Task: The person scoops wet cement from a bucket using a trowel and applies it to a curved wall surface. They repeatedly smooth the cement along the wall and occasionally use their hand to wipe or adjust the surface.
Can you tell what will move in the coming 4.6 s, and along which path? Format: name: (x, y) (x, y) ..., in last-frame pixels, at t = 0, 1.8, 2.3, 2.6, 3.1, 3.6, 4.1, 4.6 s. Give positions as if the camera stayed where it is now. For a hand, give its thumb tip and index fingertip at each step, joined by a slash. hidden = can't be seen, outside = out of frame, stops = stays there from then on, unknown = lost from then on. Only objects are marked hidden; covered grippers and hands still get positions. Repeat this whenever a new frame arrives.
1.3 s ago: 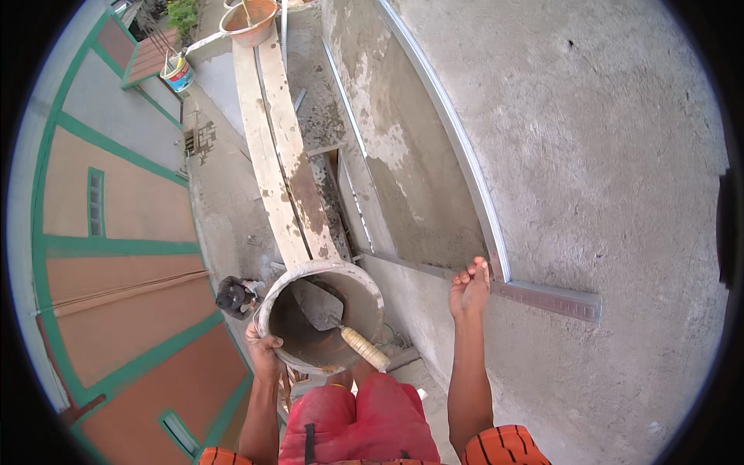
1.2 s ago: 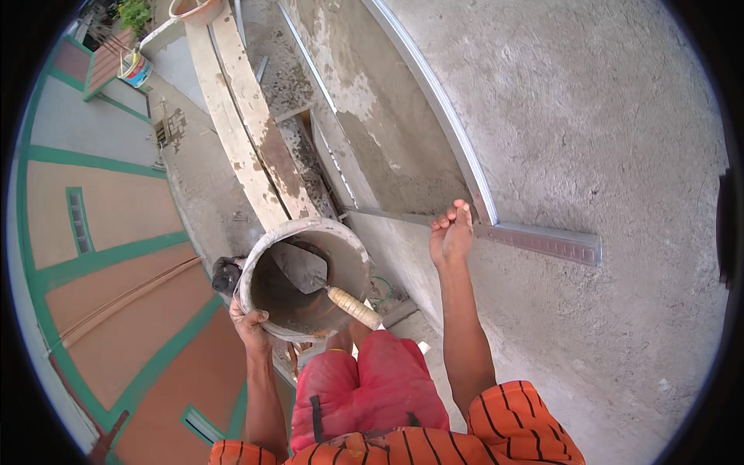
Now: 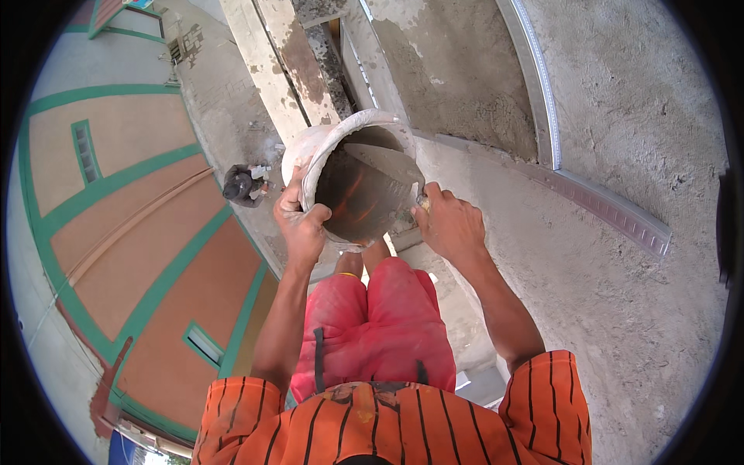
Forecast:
cement-crusted white bucket: (352, 178) (288, 217) (305, 214) (304, 214) (307, 214) (309, 216) (310, 188) (290, 157)
wooden-handled trowel: (398, 177) (504, 212) (512, 161) (521, 181) (517, 194) (524, 160) (334, 169) (299, 174)
left hand: (321, 210)/(318, 169) (249, 254)/(237, 216) (261, 252)/(256, 215) (261, 251)/(257, 214) (268, 251)/(263, 218) (273, 252)/(268, 224) (274, 221)/(270, 180) (234, 202)/(232, 157)
right hand: (421, 214)/(435, 201) (503, 231)/(504, 234) (508, 199)/(513, 197) (513, 220)/(517, 219) (518, 245)/(530, 243) (512, 170)/(508, 184) (377, 212)/(381, 194) (350, 199)/(345, 181)

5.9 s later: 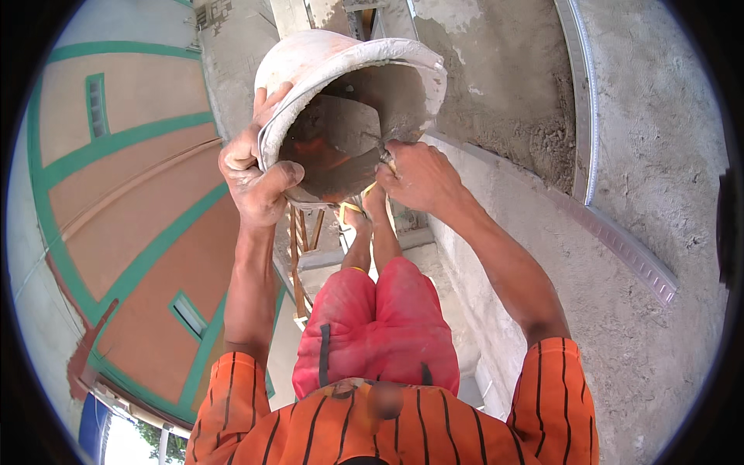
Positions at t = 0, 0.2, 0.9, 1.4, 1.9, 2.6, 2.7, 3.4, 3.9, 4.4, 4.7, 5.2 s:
cement-crusted white bucket: (346, 116) (336, 105) (269, 93) (264, 170) (295, 170) (306, 179) (311, 179) (306, 185) (299, 167) (290, 157) (250, 130) (256, 104)
wooden-handled trowel: (358, 134) (324, 125) (310, 116) (607, 256) (522, 71) (567, 146) (571, 136) (537, 171) (344, 156) (360, 168) (275, 166) (295, 151)
left hand: (291, 174)/(293, 147) (269, 166)/(267, 107) (215, 156)/(192, 124) (225, 210)/(211, 181) (246, 211)/(238, 178) (263, 216)/(257, 181) (267, 216)/(261, 181) (267, 223)/(259, 184) (261, 215)/(260, 181) (251, 239)/(235, 225) (181, 224)/(168, 139) (192, 178)/(174, 127)
right hand: (387, 170)/(399, 160) (356, 169)/(367, 156) (346, 170)/(358, 150) (586, 277)/(571, 274) (523, 98)/(526, 104) (557, 180)/(556, 188) (562, 186)/(573, 193) (536, 162)/(530, 172) (366, 212)/(377, 191) (369, 198)/(389, 188) (296, 236)/(317, 218) (343, 200)/(351, 192)

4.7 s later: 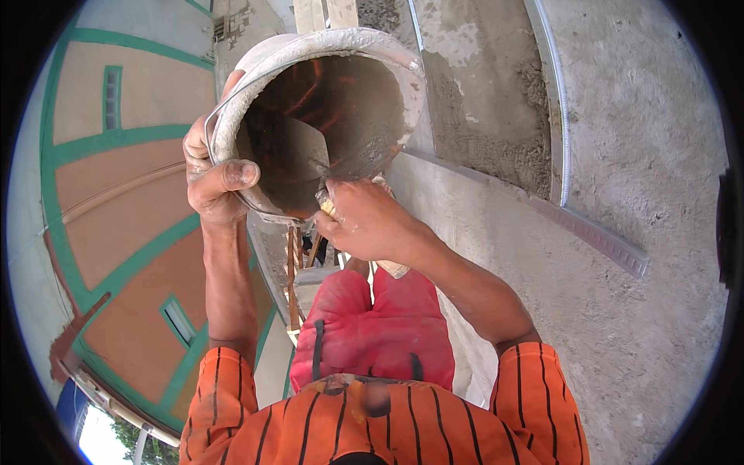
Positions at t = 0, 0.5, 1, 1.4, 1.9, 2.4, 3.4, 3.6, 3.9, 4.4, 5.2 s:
cement-crusted white bucket: (316, 122) (305, 111) (272, 165) (283, 196) (308, 202) (300, 230) (270, 160) (269, 141) (258, 81) (252, 3) hidden
wooden-handled trowel: (312, 163) (324, 156) (339, 260) (584, 190) (445, 245) (464, 291) (465, 236) (474, 186) hidden hidden outside
left hand: (248, 180)/(251, 116) (246, 158)/(234, 116) (228, 201)/(214, 165) (245, 223)/(236, 195) (288, 234)/(286, 226) (292, 263)/(289, 262) (260, 192)/(263, 194) (258, 173)/(260, 179) (244, 115)/(244, 119) (235, 20)/(237, 27) unknown
right hand: (323, 219)/(339, 209) (360, 198)/(366, 194) (402, 259)/(395, 257) (574, 229)/(562, 225) (450, 265)/(456, 270) (462, 307)/(463, 311) (464, 256)/(466, 262) (475, 202)/(478, 214) (480, 163)/(481, 169) (450, 55)/(450, 69) outside

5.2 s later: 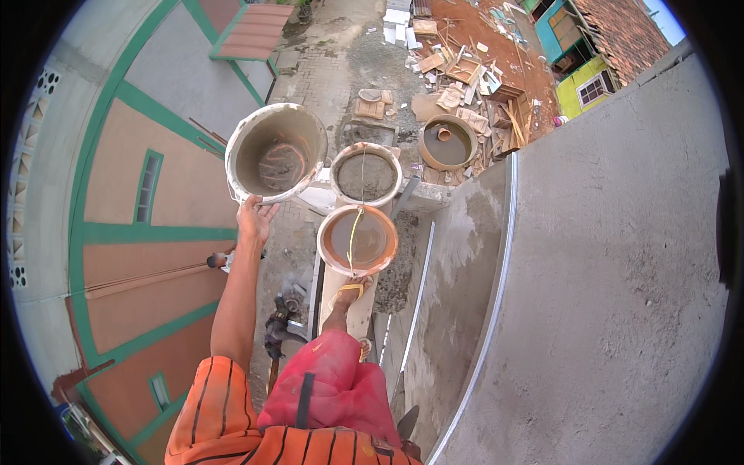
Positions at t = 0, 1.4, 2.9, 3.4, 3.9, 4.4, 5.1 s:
wooden-handled trowel: (407, 427) (364, 412) (432, 290) (404, 207) (371, 138) (349, 140) (427, 286)
orange bucket with yellow handle: (357, 239) (365, 261) (416, 283) (411, 229) (392, 164) (380, 163) (376, 167)
cement-crusted white bucket: (366, 174) (366, 174) (367, 175) (320, 215) (277, 259) (320, 220) (392, 278)
left hand: (258, 196)/(260, 192) (373, 272)/(371, 270) (360, 170)/(358, 170) (294, 224)/(294, 222) (245, 266)/(245, 267) (293, 239)/(291, 236) (386, 299)/(384, 293)
right hand: (402, 435)/(399, 437) (347, 419)/(346, 419) (411, 314)/(419, 313) (392, 239)/(396, 234) (368, 168)/(373, 163) (350, 170)/(355, 161) (399, 307)/(408, 308)

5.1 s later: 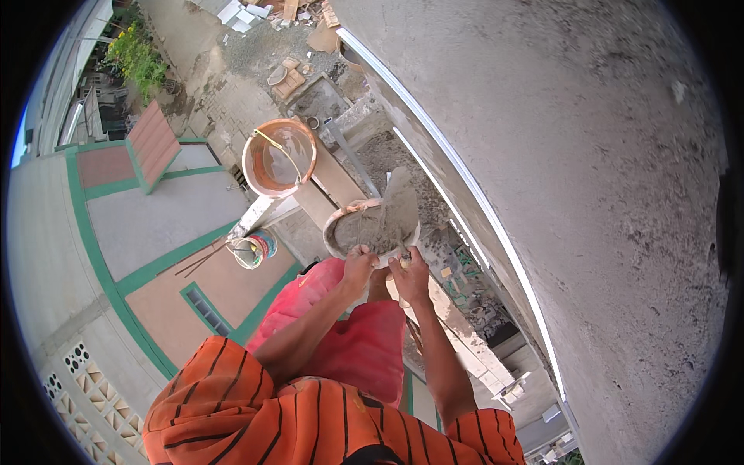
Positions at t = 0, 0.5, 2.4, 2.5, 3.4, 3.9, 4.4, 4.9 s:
wooden-handled trowel: (400, 215) (458, 321) (424, 340) (427, 337) (425, 335) (412, 320) (416, 333) (410, 317)
cement-crusted white bucket: (370, 231) (437, 275) (428, 323) stops
left hand: (375, 258)/(368, 255) (437, 300)/(432, 293) (514, 313)/(516, 316) (517, 308)/(520, 310) (520, 278)/(517, 284) (512, 285)/(511, 291) (497, 240)/(498, 249) (475, 223)/(482, 234)
right hand: (390, 257)/(401, 248) (434, 328)/(433, 329) (409, 335)/(401, 335) (410, 334)/(403, 334) (408, 334)/(404, 336) (419, 321)/(416, 315) (402, 334)/(396, 329) (409, 318)/(406, 314)

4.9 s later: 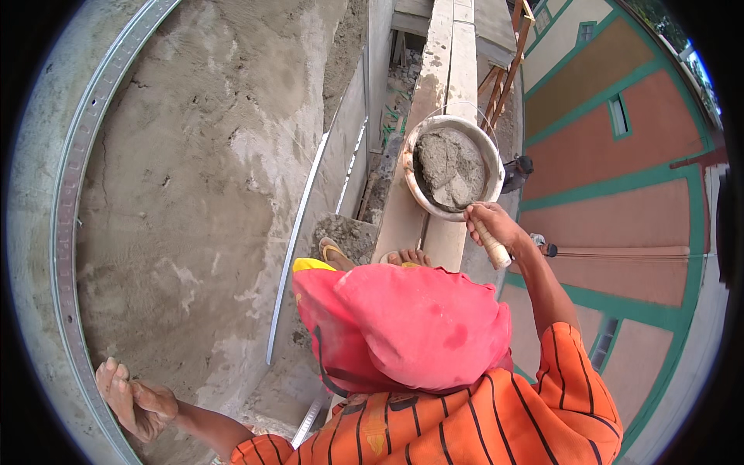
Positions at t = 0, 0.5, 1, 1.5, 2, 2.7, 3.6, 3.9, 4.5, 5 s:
wooden-handled trowel: (467, 207) (466, 178) (487, 99) (587, 46) (399, 147) (462, 189) outside (394, 102) (467, 197) (456, 187)
left hand: (127, 388)/(117, 373) (92, 413)/(80, 401) unknown
right hand: (469, 210)/(467, 218) (469, 207)/(469, 213) (493, 140)/(480, 125) (514, 11)/(543, 23) (436, 199)/(434, 179) (472, 224)/(472, 229) outside (434, 156)/(434, 144) (466, 214)/(470, 223) (462, 214)/(462, 219)

